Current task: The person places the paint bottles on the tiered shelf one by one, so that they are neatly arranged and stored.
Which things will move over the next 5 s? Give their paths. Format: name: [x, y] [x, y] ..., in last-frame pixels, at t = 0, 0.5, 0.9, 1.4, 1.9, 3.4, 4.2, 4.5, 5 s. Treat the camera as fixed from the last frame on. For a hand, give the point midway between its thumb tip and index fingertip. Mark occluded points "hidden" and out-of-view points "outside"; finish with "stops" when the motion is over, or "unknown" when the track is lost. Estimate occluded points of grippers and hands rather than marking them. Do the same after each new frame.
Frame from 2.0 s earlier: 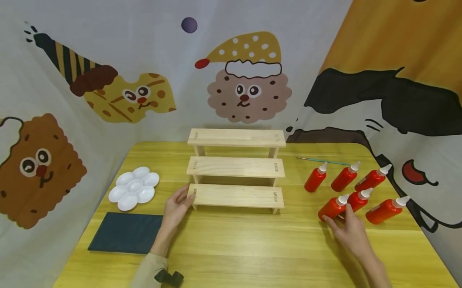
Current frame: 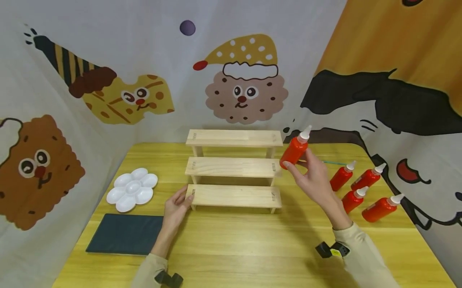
red paint bottle with white nozzle: [295, 150] [258, 127] [232, 117] [208, 118] [202, 122] stops
right hand: [290, 156] [254, 133] [229, 123] [207, 124] [202, 127] [290, 129] [365, 165] [368, 181] [359, 197]

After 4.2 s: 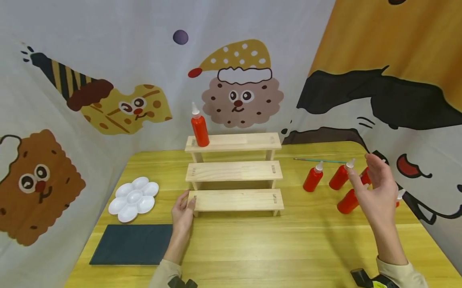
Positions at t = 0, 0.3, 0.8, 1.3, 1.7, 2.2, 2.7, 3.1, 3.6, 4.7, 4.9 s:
red paint bottle with white nozzle: [348, 202] [348, 202] [352, 200] [352, 200] [354, 194] [348, 180] [324, 169] [296, 160] [268, 139] [235, 127] [235, 128]
right hand: [363, 163] [367, 178] [359, 195] [354, 203] [356, 197] [348, 182] [322, 172] [295, 162] [266, 142] [235, 129] [242, 127]

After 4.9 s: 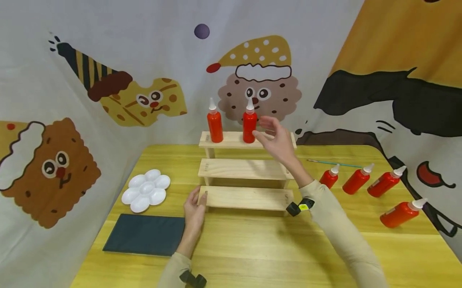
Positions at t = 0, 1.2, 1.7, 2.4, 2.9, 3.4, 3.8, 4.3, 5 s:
red paint bottle with white nozzle: [401, 214] [401, 214] [401, 214] [401, 214] [406, 211] [404, 211] [413, 203] [411, 179] [356, 145]
right hand: [258, 125] [391, 121] [458, 154] [421, 193] [398, 205] [395, 207] [403, 197] [397, 172] [346, 139]

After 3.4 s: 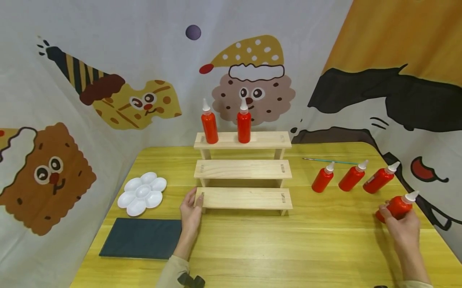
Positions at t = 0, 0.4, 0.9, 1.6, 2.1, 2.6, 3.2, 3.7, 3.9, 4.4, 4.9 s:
red paint bottle with white nozzle: [396, 208] [404, 199] [401, 176] [347, 143] [311, 129] [286, 125] [276, 125] stops
right hand: [389, 203] [396, 193] [390, 169] [339, 137] [303, 126] [281, 124] [273, 123] [298, 121] [312, 122] [325, 138] [326, 162]

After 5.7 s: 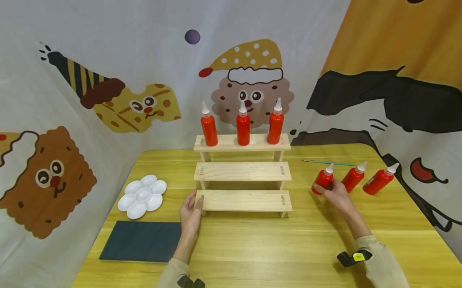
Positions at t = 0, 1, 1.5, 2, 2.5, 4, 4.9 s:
red paint bottle with white nozzle: [323, 181] [326, 162] [311, 154] [285, 152] [253, 152] [206, 159] [206, 160]
right hand: [319, 182] [321, 163] [305, 156] [279, 156] [247, 157] [204, 163] [231, 161]

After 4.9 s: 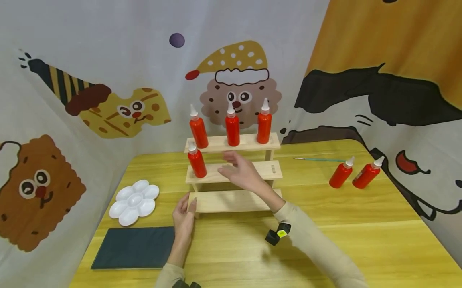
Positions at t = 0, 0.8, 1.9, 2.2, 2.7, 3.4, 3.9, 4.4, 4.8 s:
red paint bottle with white nozzle: [341, 174] [341, 174] [341, 174] [342, 174] [342, 174] [340, 169] [327, 162] [309, 158] [286, 157]
right hand: [221, 162] [282, 150] [352, 162] [345, 171] [341, 178] [338, 172] [325, 165] [305, 161] [282, 161]

